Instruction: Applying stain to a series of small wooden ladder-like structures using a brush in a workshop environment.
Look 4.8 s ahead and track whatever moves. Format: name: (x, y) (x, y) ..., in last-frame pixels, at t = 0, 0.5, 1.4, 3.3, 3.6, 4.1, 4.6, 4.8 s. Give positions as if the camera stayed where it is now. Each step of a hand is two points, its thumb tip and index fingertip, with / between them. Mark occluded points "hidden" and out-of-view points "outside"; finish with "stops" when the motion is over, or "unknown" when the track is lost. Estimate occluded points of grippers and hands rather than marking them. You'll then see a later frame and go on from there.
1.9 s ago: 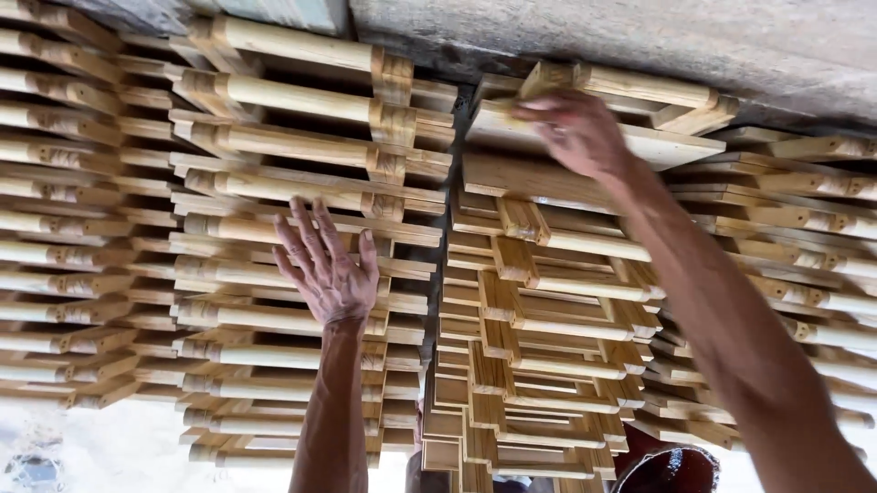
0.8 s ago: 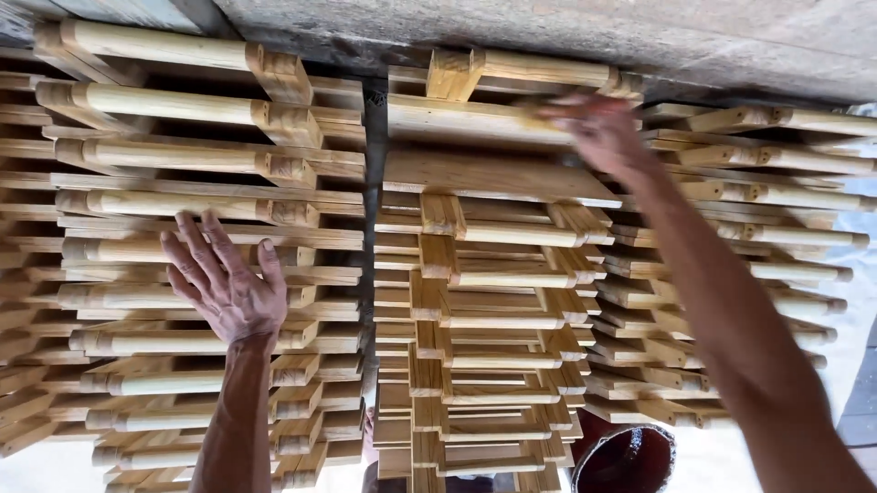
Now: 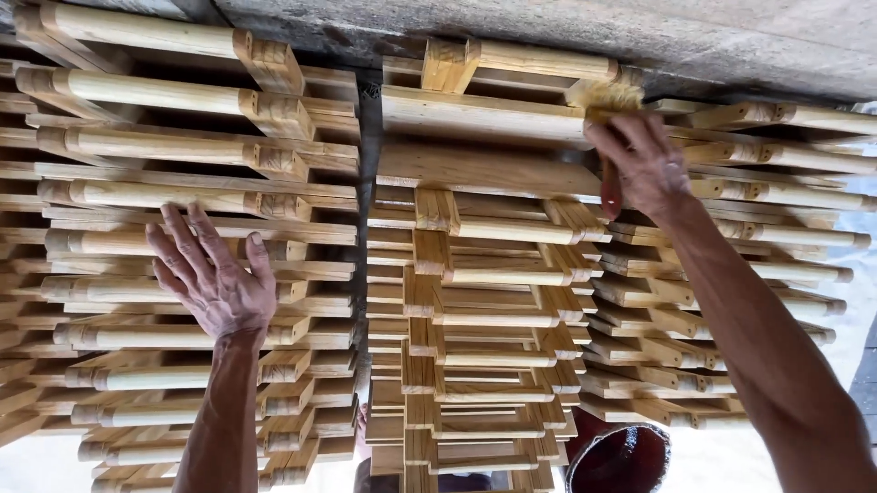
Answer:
paintbrush with red-orange handle: (607, 137) (620, 143) (617, 131) (627, 104) (490, 77) (555, 50) (495, 150) (571, 171)
right hand: (575, 157)/(584, 120) (596, 140)/(606, 110) (608, 141)/(606, 118) (616, 99)/(606, 82) (486, 74)/(471, 55) (553, 54)/(546, 52) (490, 173)/(474, 156) (550, 192)/(532, 182)

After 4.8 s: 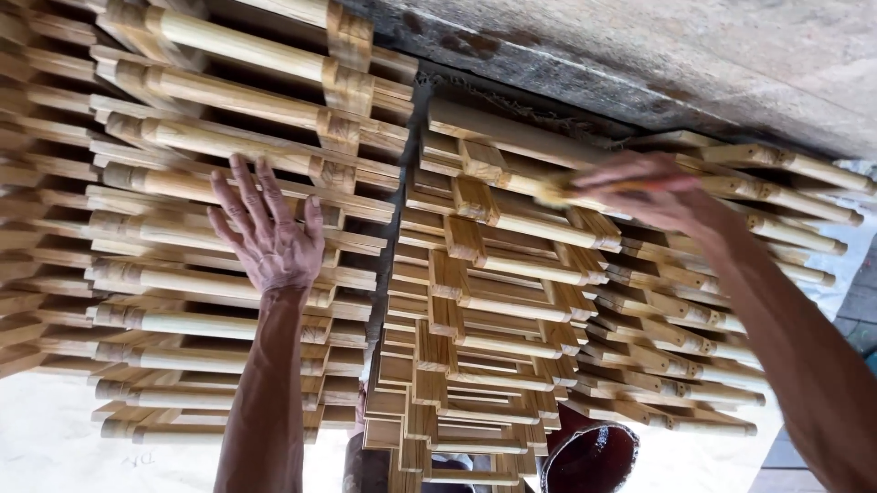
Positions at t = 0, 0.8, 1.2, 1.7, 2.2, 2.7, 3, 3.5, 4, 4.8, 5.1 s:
paintbrush with red-orange handle: (610, 186) (537, 125) (561, 150) (564, 200) (595, 222) (599, 180) (516, 131) (532, 127) (502, 127) (444, 124) (444, 122)
right hand: (588, 202)/(572, 191) (521, 152)/(516, 143) (541, 172)/(535, 157) (577, 218)/(542, 203) (590, 235)/(570, 215) (568, 185)/(555, 176) (495, 148)/(499, 135) (520, 155)/(523, 144) (491, 153)/(487, 142) (454, 144)/(432, 132) (453, 135)/(445, 129)

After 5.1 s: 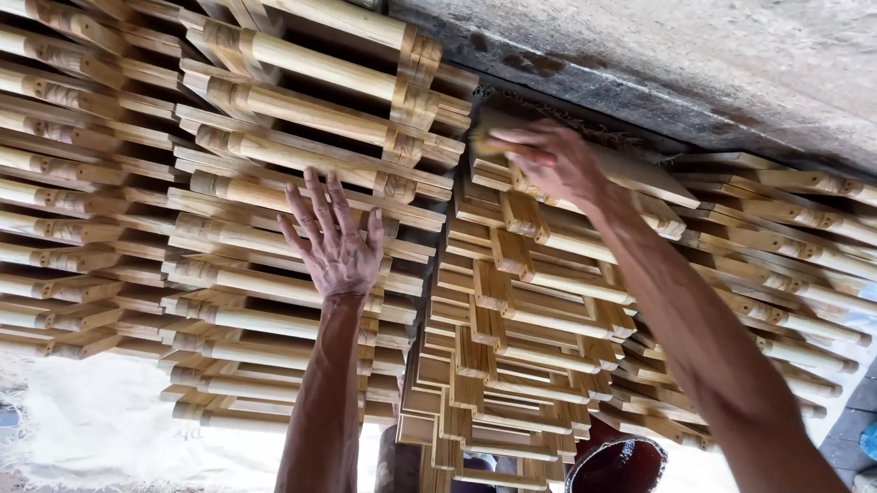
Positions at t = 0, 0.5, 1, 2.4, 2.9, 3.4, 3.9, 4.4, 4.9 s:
paintbrush with red-orange handle: (504, 144) (569, 165) (701, 211) (695, 186) (609, 184) (568, 196) (598, 221) (703, 247) (538, 176)
right hand: (513, 157)/(504, 150) (565, 164)/(550, 158) (676, 205)/(676, 194) (677, 192)/(667, 188) (583, 195)/(594, 205) (565, 202)/(573, 208) (586, 220)/(580, 221) (689, 240)/(708, 225) (524, 192)/(535, 166)

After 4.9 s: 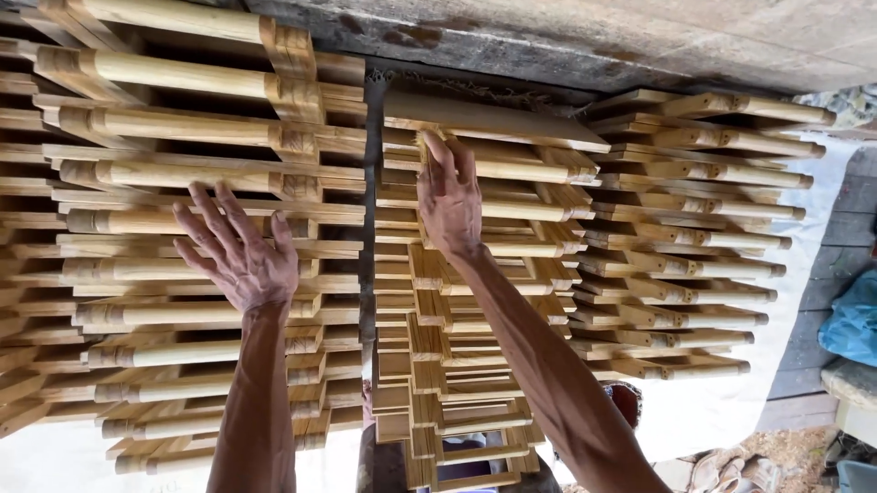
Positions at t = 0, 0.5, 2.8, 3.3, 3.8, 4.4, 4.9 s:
paintbrush with red-orange handle: (433, 153) (675, 292) (703, 452) (614, 132) (607, 119) (484, 128) (534, 123)
left hand: (279, 216)/(218, 184) (277, 217)/(215, 188) (308, 212)/(188, 156) (318, 229)/(201, 158) (320, 230)/(198, 158) (320, 235)/(202, 163) (307, 238)/(212, 155)
right hand: (424, 172)/(428, 144) (662, 291)/(673, 278) (706, 453)/(708, 441) (591, 141)/(588, 140) (574, 141)/(578, 148) (494, 117)/(505, 116) (507, 152)/(512, 148)

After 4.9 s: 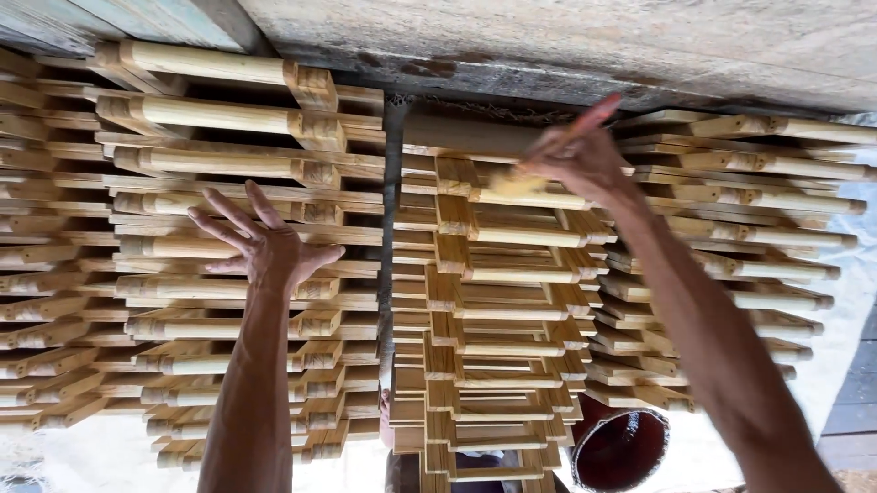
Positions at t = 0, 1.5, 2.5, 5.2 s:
paintbrush with red-orange handle: (551, 149) (445, 160) (628, 164) (709, 258)
left hand: (330, 255)/(244, 180) (332, 257)/(245, 183) (342, 248)/(238, 190) (350, 240)/(243, 179)
right hand: (523, 177)/(528, 174) (449, 168)/(431, 158) (626, 165)/(606, 166) (692, 238)/(693, 236)

